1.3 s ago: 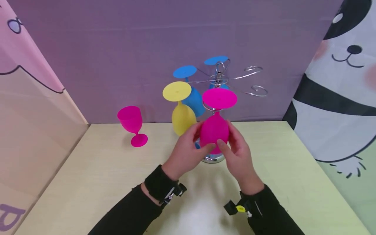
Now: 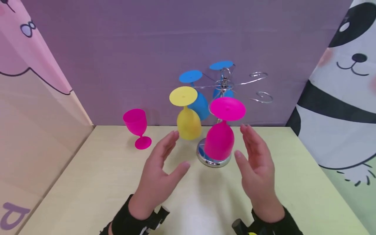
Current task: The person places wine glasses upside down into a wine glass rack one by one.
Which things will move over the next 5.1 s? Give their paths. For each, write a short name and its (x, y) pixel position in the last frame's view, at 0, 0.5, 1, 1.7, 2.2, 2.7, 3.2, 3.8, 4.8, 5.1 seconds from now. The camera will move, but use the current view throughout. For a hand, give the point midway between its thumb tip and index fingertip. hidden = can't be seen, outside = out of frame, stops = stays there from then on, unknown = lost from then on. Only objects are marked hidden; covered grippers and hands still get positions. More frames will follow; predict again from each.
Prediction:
pink plastic wine glass: (137, 127) (137, 127) (137, 127) (137, 127) (136, 125) (136, 125) (137, 125) (143, 124) (153, 131) (157, 135)
left hand: (184, 146) (157, 141) (154, 139) (129, 125) (137, 120) (137, 120) (137, 123) (144, 124) (155, 130) (160, 134)
right hand: (242, 140) (251, 144) (254, 143) (277, 128) (274, 108) (267, 103) (263, 102) (262, 104) (258, 110) (255, 111)

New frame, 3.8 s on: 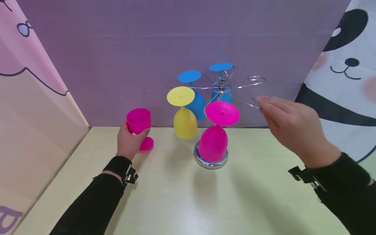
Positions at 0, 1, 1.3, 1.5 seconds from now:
pink plastic wine glass: (140, 125) (151, 133) (155, 137) (159, 140)
left hand: (142, 125) (153, 130) (158, 135) (161, 138)
right hand: (259, 107) (254, 112) (252, 113) (250, 113)

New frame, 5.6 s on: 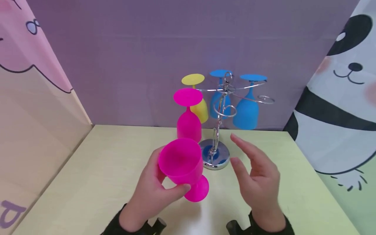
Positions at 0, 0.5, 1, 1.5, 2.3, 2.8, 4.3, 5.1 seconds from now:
pink plastic wine glass: (184, 166) (178, 165) (177, 161) (179, 159) (189, 161) (193, 160) (228, 155) (218, 172)
left hand: (185, 163) (177, 161) (167, 153) (165, 154) (174, 158) (180, 158) (173, 155) (194, 168)
right hand: (235, 146) (223, 151) (237, 144) (219, 147) (214, 159) (219, 155) (250, 145) (227, 157)

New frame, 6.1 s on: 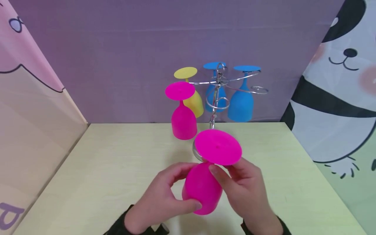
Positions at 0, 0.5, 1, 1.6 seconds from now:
pink plastic wine glass: hidden (195, 165) (187, 155) (188, 153)

